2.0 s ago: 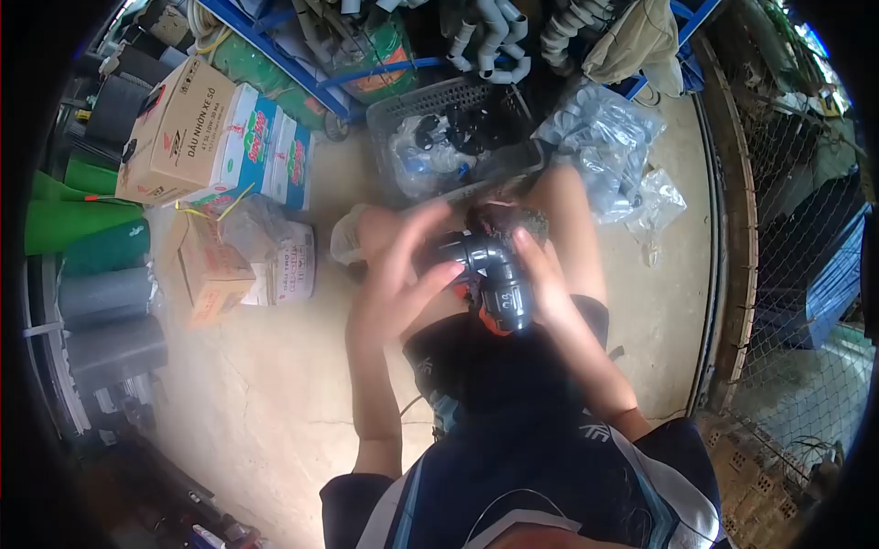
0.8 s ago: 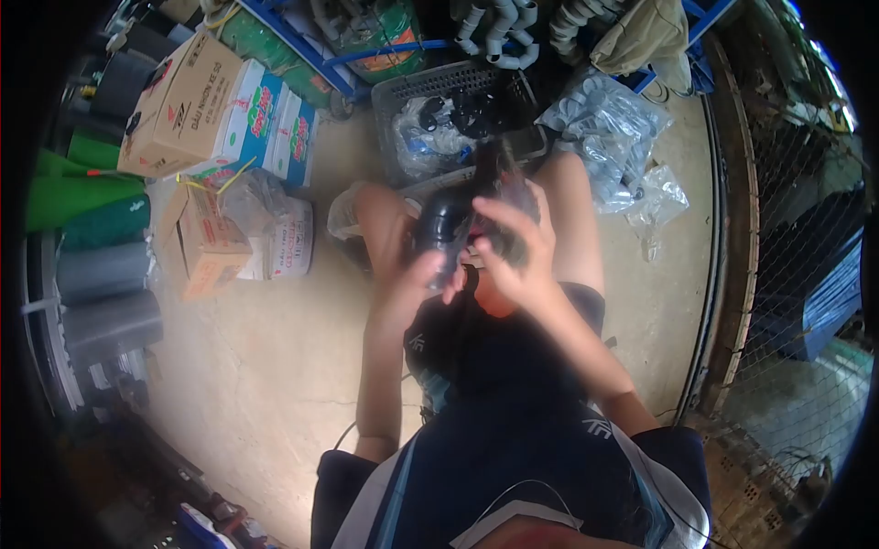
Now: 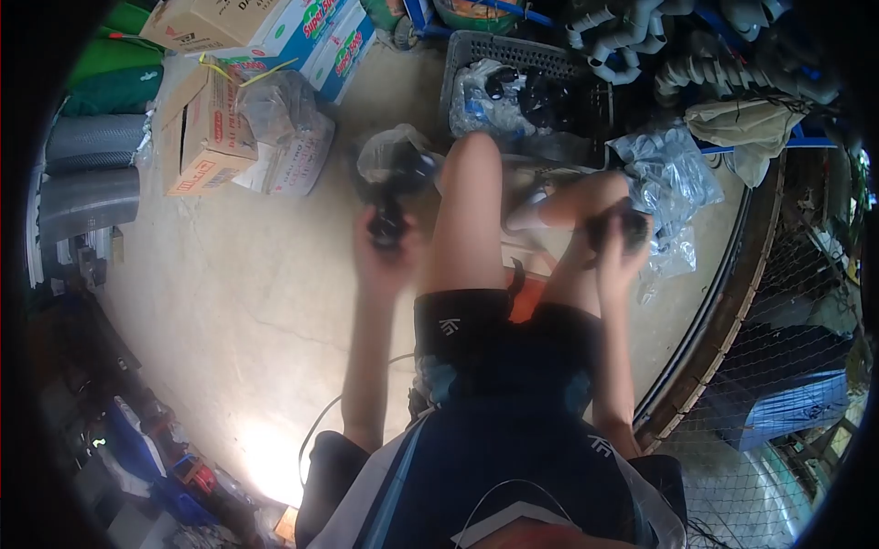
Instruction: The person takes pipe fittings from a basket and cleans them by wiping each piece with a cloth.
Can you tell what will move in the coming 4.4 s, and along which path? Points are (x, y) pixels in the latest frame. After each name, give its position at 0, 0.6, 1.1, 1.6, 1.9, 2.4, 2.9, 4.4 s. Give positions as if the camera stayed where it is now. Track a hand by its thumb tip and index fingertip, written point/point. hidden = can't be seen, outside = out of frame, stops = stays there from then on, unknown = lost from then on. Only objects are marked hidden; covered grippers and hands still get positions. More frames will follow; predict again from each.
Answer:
dark red and green cloth: (617, 231) (631, 232) (620, 180) (623, 130) (620, 129) (646, 134) (628, 210) (652, 289)
black elbow pipe fitting: (391, 199) (403, 155) hidden hidden hidden hidden hidden hidden
black elbow pipe fitting: hidden hidden hidden hidden (539, 101) (567, 112) (613, 182) (584, 269)
left hand: (374, 208)/(406, 212) (391, 142)/(398, 147) (385, 143)/(385, 143) (526, 111)/(524, 92) (546, 114)/(529, 104) (553, 103)/(553, 109) (587, 211)/(577, 196) (524, 240)/(550, 253)
right hand: (608, 220)/(615, 217) (644, 217)/(630, 215) (642, 172)/(623, 164) (650, 135)/(628, 119) (643, 130)/(615, 124) (661, 132)/(655, 121) (612, 198)/(643, 156) (665, 310)/(683, 230)

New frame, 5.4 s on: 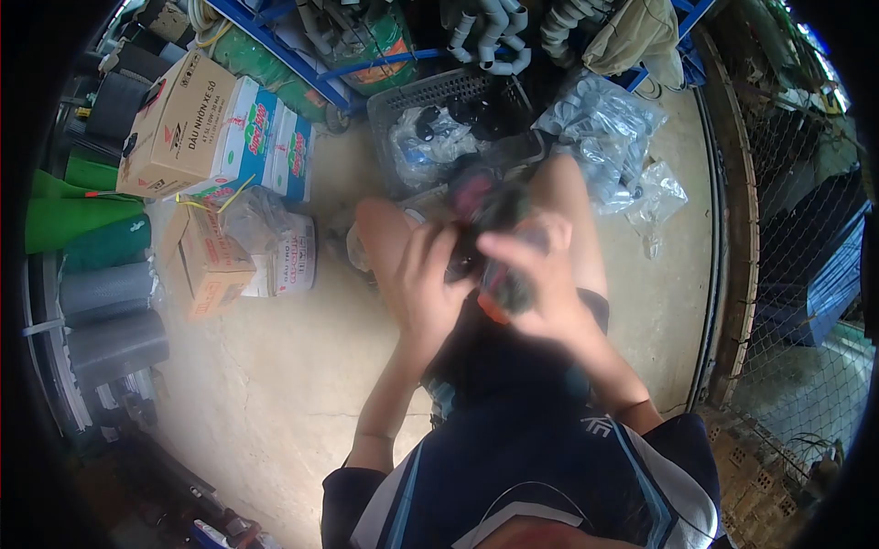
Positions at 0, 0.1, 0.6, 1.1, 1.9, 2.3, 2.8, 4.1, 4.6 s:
dark red and green cloth: (494, 226) (488, 227) (579, 209) (517, 251) (514, 271) (522, 268) (536, 239) (503, 209) (511, 222)
black elbow pipe fitting: (464, 251) (462, 254) (463, 218) (442, 217) (459, 210) (481, 217) (468, 207) (490, 260) (486, 265)
left hand: (476, 263)/(455, 228) (473, 265)/(455, 227) (472, 261)/(438, 231) (435, 249)/(430, 223) (399, 244)/(406, 215) (424, 244)/(424, 216) (415, 238)/(400, 215) (491, 291)/(478, 260) (458, 264)/(477, 254)
right hand: (493, 285)/(483, 235) (490, 288)/(478, 241) (565, 260)/(597, 187) (499, 305)/(526, 222) (485, 324)/(518, 248) (494, 311)/(516, 237) (516, 272)/(542, 213) (507, 214)/(486, 217) (515, 194)/(501, 203)

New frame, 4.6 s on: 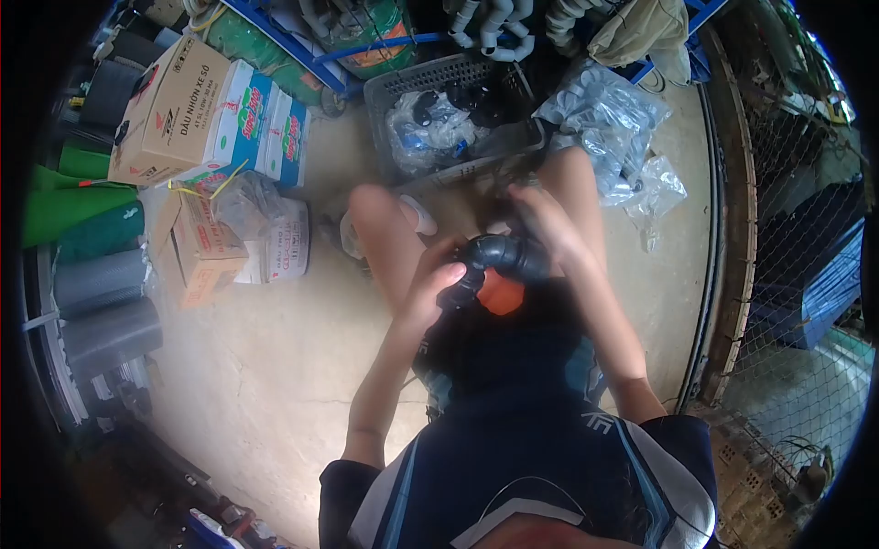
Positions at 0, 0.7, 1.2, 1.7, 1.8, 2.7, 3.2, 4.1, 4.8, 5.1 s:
dark red and green cloth: (511, 214) (528, 213) (547, 210) (516, 239) (523, 233) (528, 219) (535, 210) (489, 233) (565, 191) (564, 185)
black elbow pipe fitting: (485, 259) (489, 245) (464, 224) (466, 224) (468, 223) (463, 221) (468, 224) (443, 260) (370, 224) (379, 221)
left hand: (456, 259)/(475, 248) (459, 251)/(454, 222) (415, 247)/(466, 216) (412, 241)/(466, 219) (414, 239)/(470, 217) (407, 242)/(446, 213) (410, 231)/(463, 210) (422, 247)/(445, 247) (355, 227)/(366, 227) (358, 219)/(360, 223)
right hand: (517, 186)/(501, 194) (513, 214)/(502, 221) (593, 202)/(562, 177) (529, 193)/(508, 196) (553, 197)/(518, 190) (517, 210)/(519, 179) (590, 202)/(550, 159) (489, 230)/(486, 210) (584, 167)/(555, 169) (582, 157)/(555, 161)

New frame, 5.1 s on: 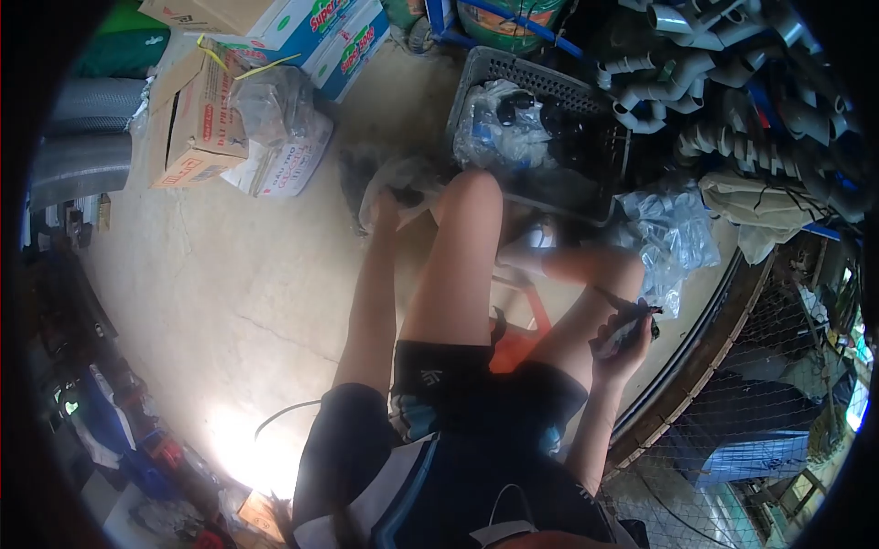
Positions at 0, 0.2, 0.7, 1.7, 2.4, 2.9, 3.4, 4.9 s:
dark red and green cloth: (622, 327) (629, 301) (636, 187) (598, 178) (600, 265) (627, 388) (589, 441) (607, 384)
black elbow pipe fitting: (515, 107) (515, 107) (515, 107) (539, 160) (546, 274) (557, 378) (534, 432) (544, 390)
left hand: (386, 184)/(384, 186) (380, 187)/(384, 193) (506, 119)/(496, 114) (539, 151)/(545, 156) (561, 278)/(568, 258) (537, 382)/(555, 391) (515, 450)/(542, 401) (512, 435)/(522, 405)
right hand: (653, 318)/(629, 299) (657, 300)/(641, 277) (658, 193)/(650, 172) (611, 176)/(603, 156) (594, 286)/(624, 248) (635, 409)/(648, 361) (634, 440)/(612, 416) (654, 367)/(639, 360)

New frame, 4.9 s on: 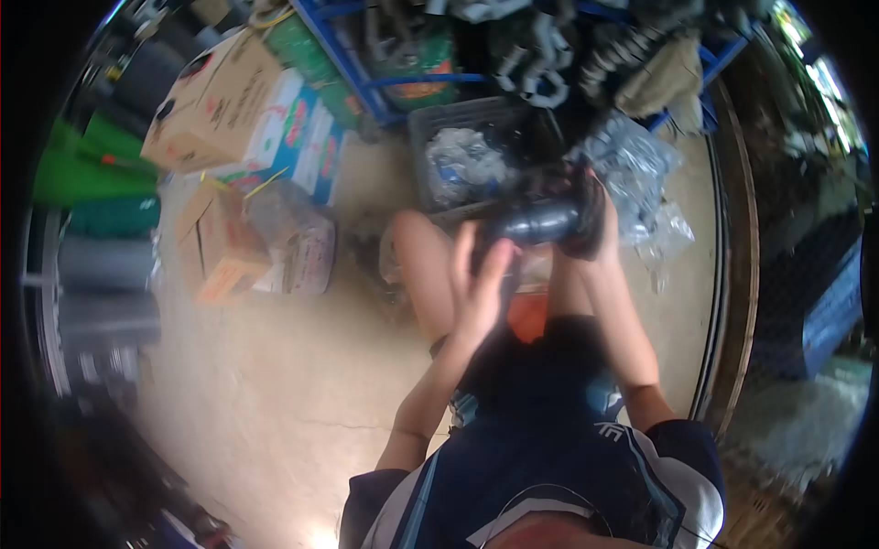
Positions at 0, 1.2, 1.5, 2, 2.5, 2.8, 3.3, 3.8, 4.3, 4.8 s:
dark red and green cloth: (574, 206) (587, 251) (565, 296) (590, 266) (620, 200) (548, 213) (627, 209) (625, 209) (633, 242) (636, 245)
black elbow pipe fitting: (525, 228) (567, 266) (548, 266) (578, 223) (552, 246) (523, 270) (547, 257) (548, 252) (580, 254) (588, 258)
left hand: (502, 239)/(504, 229) (565, 267)/(565, 251) (557, 197)/(530, 163) (582, 270)/(563, 224) (557, 261)/(548, 216) (544, 301)/(530, 251) (563, 301)/(542, 246) (544, 276)/(534, 242) (556, 261)/(558, 245) (568, 268)/(566, 245)
right hand: (596, 173)/(572, 167) (592, 223)/(559, 234) (573, 250)/(530, 263) (604, 235)/(581, 227) (595, 255)/(602, 181) (545, 207)/(537, 216) (631, 233)/(615, 187) (631, 195)/(625, 184) (651, 230)/(615, 204) (656, 234)/(620, 209)

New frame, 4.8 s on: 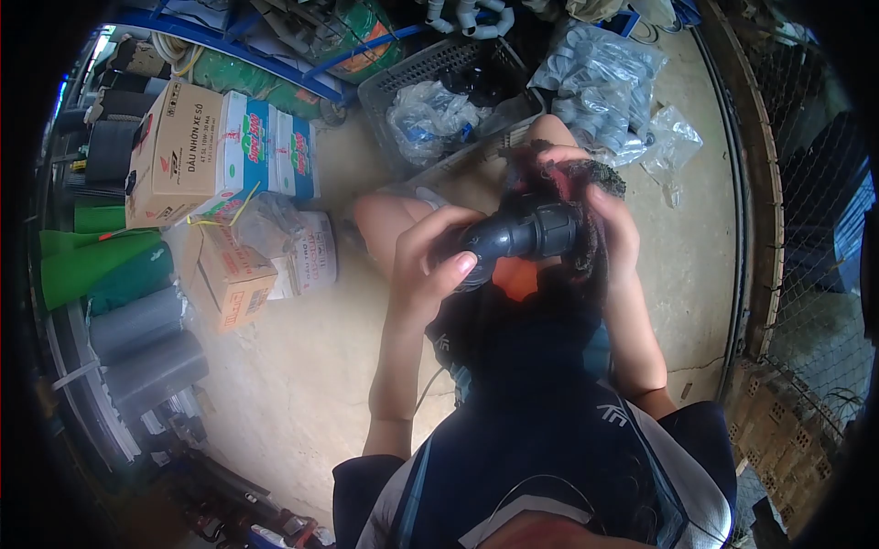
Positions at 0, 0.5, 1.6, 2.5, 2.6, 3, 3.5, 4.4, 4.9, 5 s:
dark red and green cloth: (574, 203) (551, 197) (537, 235) (524, 208) (521, 204) (560, 129) (541, 70) (563, 57) (554, 60) (550, 61)
black elbow pipe fitting: (505, 236) (483, 227) (498, 256) (393, 222) (394, 222) hidden hidden hidden hidden hidden
black elbow pipe fitting: hidden hidden hidden hidden hidden hidden hidden (462, 84) (487, 89) (489, 99)
left hand: (473, 260)/(484, 220) (464, 232)/(489, 217) (484, 281)/(475, 263) (380, 218)/(386, 216) (381, 214)/(387, 212) (380, 217)/(382, 222) (425, 108)/(426, 102) (465, 95)/(458, 87) (489, 102)/(482, 93) (487, 113)/(481, 105)
right hand: (599, 183)/(545, 156) (515, 225)/(527, 183) (516, 207)/(511, 223) (530, 163)/(519, 190) (527, 159)/(516, 187) (576, 103)/(550, 105) (562, 60)/(542, 50) (588, 52)/(569, 45) (570, 53)/(553, 51) (564, 53)/(548, 51)

